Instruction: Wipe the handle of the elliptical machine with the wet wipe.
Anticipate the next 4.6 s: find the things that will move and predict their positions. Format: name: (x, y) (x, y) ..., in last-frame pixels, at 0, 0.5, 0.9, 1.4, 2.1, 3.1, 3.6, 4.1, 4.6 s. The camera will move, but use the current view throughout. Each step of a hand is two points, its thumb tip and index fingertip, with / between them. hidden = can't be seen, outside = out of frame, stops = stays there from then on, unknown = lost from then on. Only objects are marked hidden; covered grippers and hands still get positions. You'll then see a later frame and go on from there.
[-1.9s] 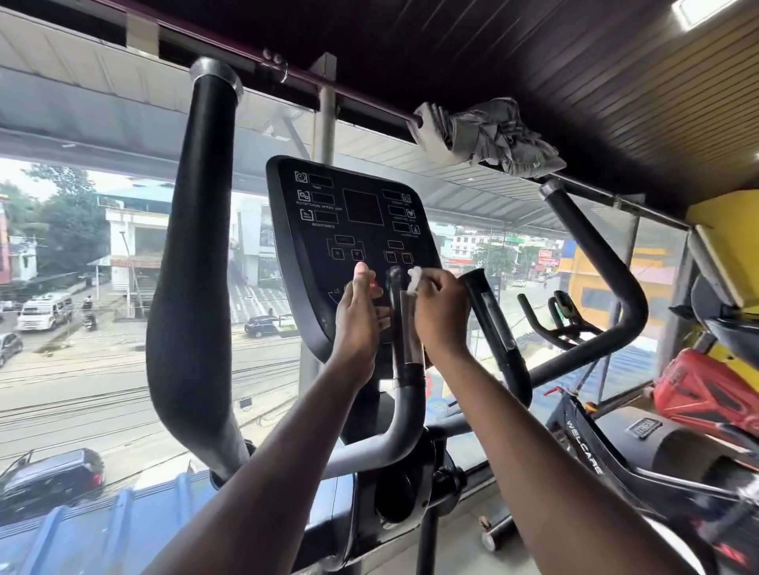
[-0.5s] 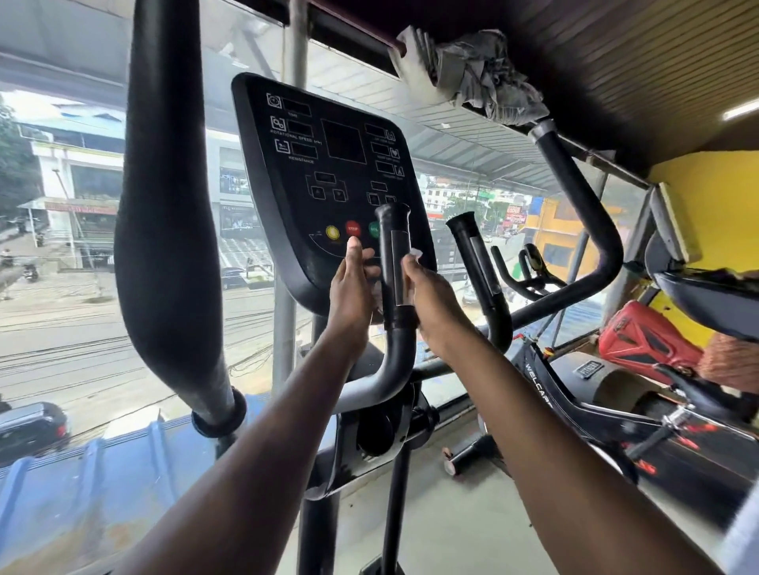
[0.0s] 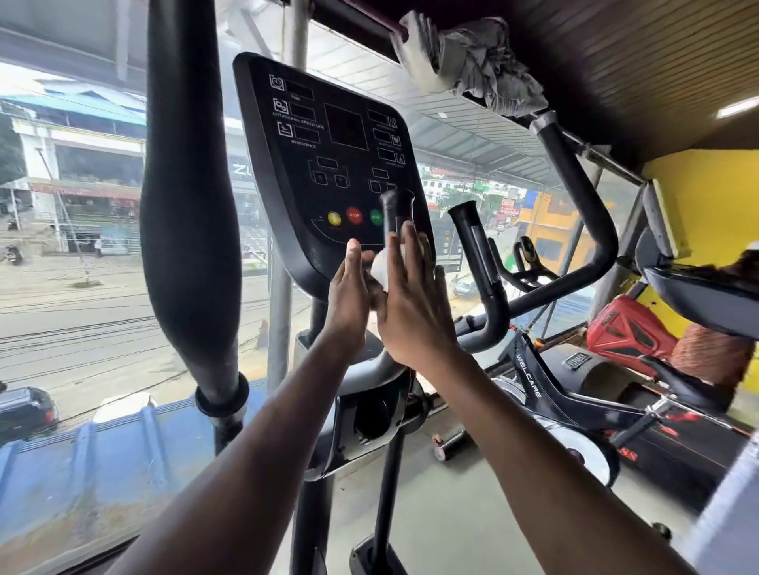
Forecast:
white wet wipe: (379, 268) (415, 311) (414, 324) (400, 369) (385, 360) (373, 361) (346, 367) (291, 385) (292, 378)
left hand: (353, 241)/(383, 256) (352, 278)/(377, 290) (336, 301)/(360, 310) (393, 361)/(390, 376) (371, 369)/(382, 365) (362, 361)/(382, 366) (333, 370)/(347, 369) (295, 384)/(305, 379) (300, 383)/(309, 377)
right hand: (375, 287)/(396, 234) (393, 325)/(417, 306) (391, 342)/(420, 315) (403, 386)/(414, 351) (399, 334)/(386, 330) (400, 336)/(383, 334) (402, 340)/(380, 349) (403, 342)/(381, 349) (404, 338)/(386, 343)

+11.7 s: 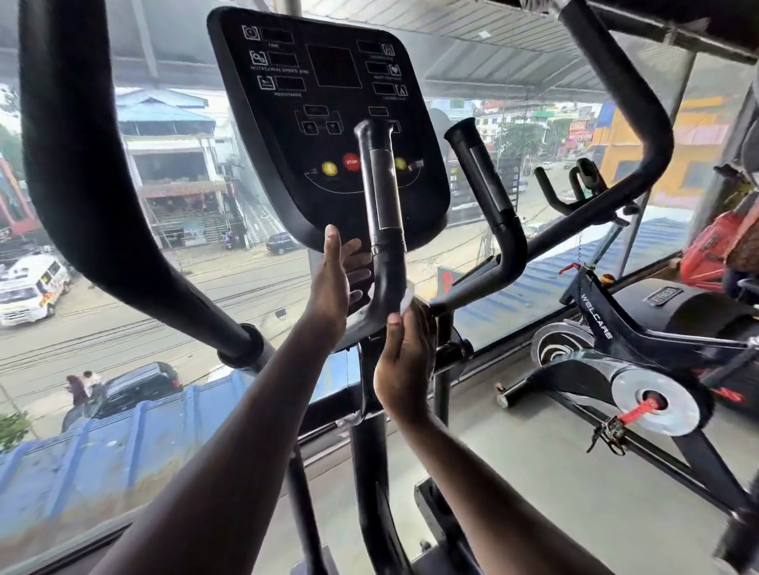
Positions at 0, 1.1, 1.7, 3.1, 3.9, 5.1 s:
white wet wipe: (407, 298) (356, 353) (348, 305) hidden hidden (424, 306)
left hand: (330, 229)/(366, 245) (341, 354)/(338, 352) (342, 311)/(351, 296) (324, 324)/(344, 332) (328, 332)/(332, 332) (420, 328)/(420, 320)
right hand: (399, 311)/(387, 314) (351, 350)/(347, 340) (357, 338)/(372, 318) (355, 316)/(349, 315) (354, 316)/(349, 317) (428, 309)/(426, 305)

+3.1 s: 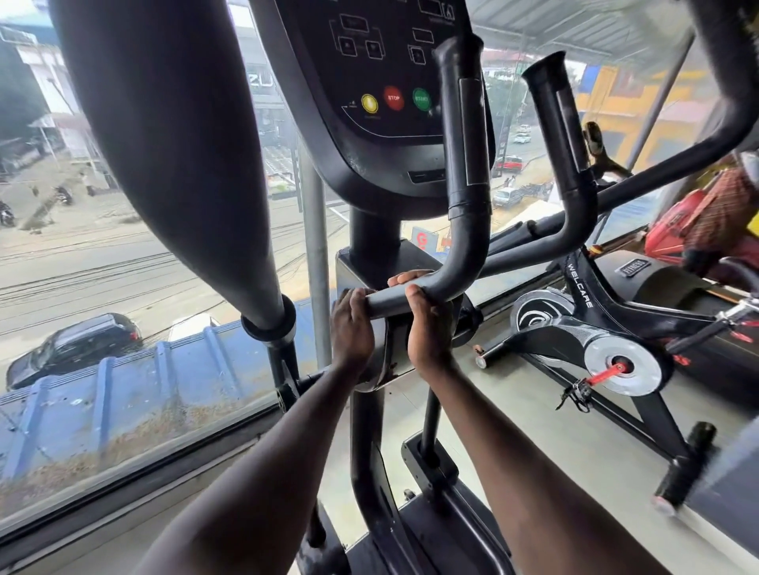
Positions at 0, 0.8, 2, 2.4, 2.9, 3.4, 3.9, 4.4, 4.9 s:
white wet wipe: hidden hidden (480, 277) (582, 171) (556, 127) (525, 132) (545, 131) (564, 130) (562, 114)
left hand: (356, 292)/(375, 301) (354, 299)/(360, 299) (475, 301)/(473, 292) (586, 166)/(614, 175) (555, 86)/(570, 116) (519, 75)/(525, 117) (523, 54)/(548, 90) (523, 64)/(534, 101) (535, 62)/(535, 99)
right hand: (408, 286)/(396, 284) (408, 286)/(398, 287) (484, 281)/(481, 276) (586, 179)/(578, 147) (560, 147)/(575, 107) (531, 155)/(561, 79) (521, 89)/(550, 70) (539, 162)/(579, 118) (546, 139)/(543, 68)

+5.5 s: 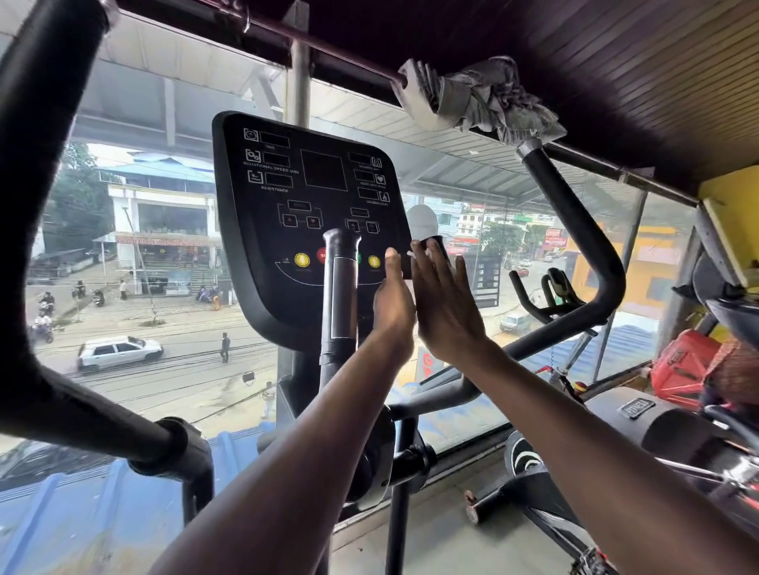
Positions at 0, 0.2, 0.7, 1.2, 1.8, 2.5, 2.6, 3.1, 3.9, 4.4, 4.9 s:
white wet wipe: (445, 263) (443, 258) (404, 257) (412, 258) (423, 259) (424, 278) (428, 302) (461, 305) (438, 303) (420, 300) (474, 350)
left hand: (394, 247)/(416, 267) (392, 246)/(415, 269) (392, 241)/(425, 263) (395, 245)/(417, 267) (397, 251)/(418, 269) (407, 261)/(432, 281) (403, 266)/(427, 283) (406, 291)/(426, 307) (417, 309)/(443, 327) (403, 282)/(432, 298) (418, 321)/(438, 334)
right hand: (426, 299)/(421, 249) (417, 279)/(434, 265) (407, 258)/(409, 247) (416, 283)/(433, 292) (440, 286)/(424, 260) (439, 299)/(428, 284) (441, 322)/(434, 314) (478, 323)/(466, 299) (466, 330)/(450, 304) (432, 300)/(436, 244) (485, 373)/(456, 358)

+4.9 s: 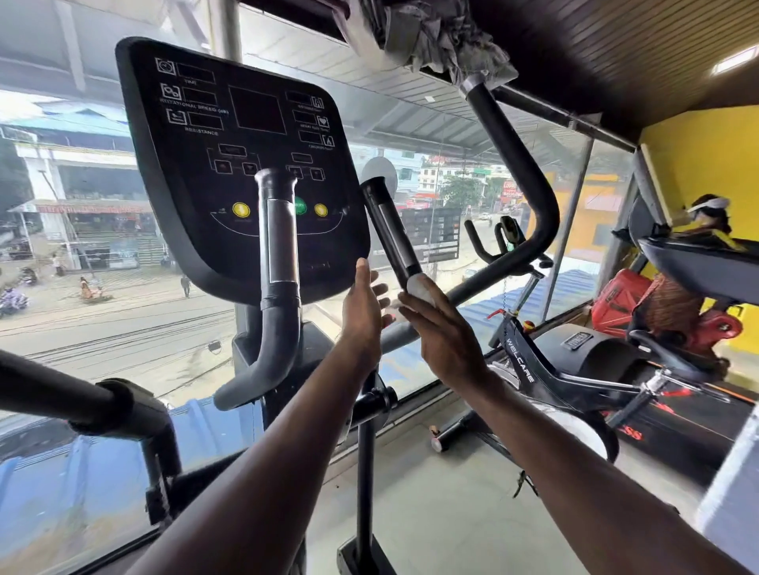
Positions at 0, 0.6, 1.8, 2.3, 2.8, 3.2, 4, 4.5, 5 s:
white wet wipe: (419, 288) (389, 300) (412, 320) (399, 312) (405, 310) (410, 309) (378, 337) hidden hidden
left hand: (363, 263)/(385, 276) (391, 306)/(406, 303) (406, 329)/(408, 318) (391, 315)/(398, 316) (397, 320)/(414, 331) (400, 321)/(407, 308) (374, 342)/(379, 330) (408, 338)/(406, 315) (411, 324)/(413, 315)
right hand: (429, 308)/(403, 297) (436, 283)/(440, 277) (419, 272)/(412, 282) (417, 271)/(410, 282) (419, 272)/(413, 284) (419, 271)/(412, 283) (420, 271)/(412, 283) (421, 273)/(413, 282) (420, 266)/(407, 277)

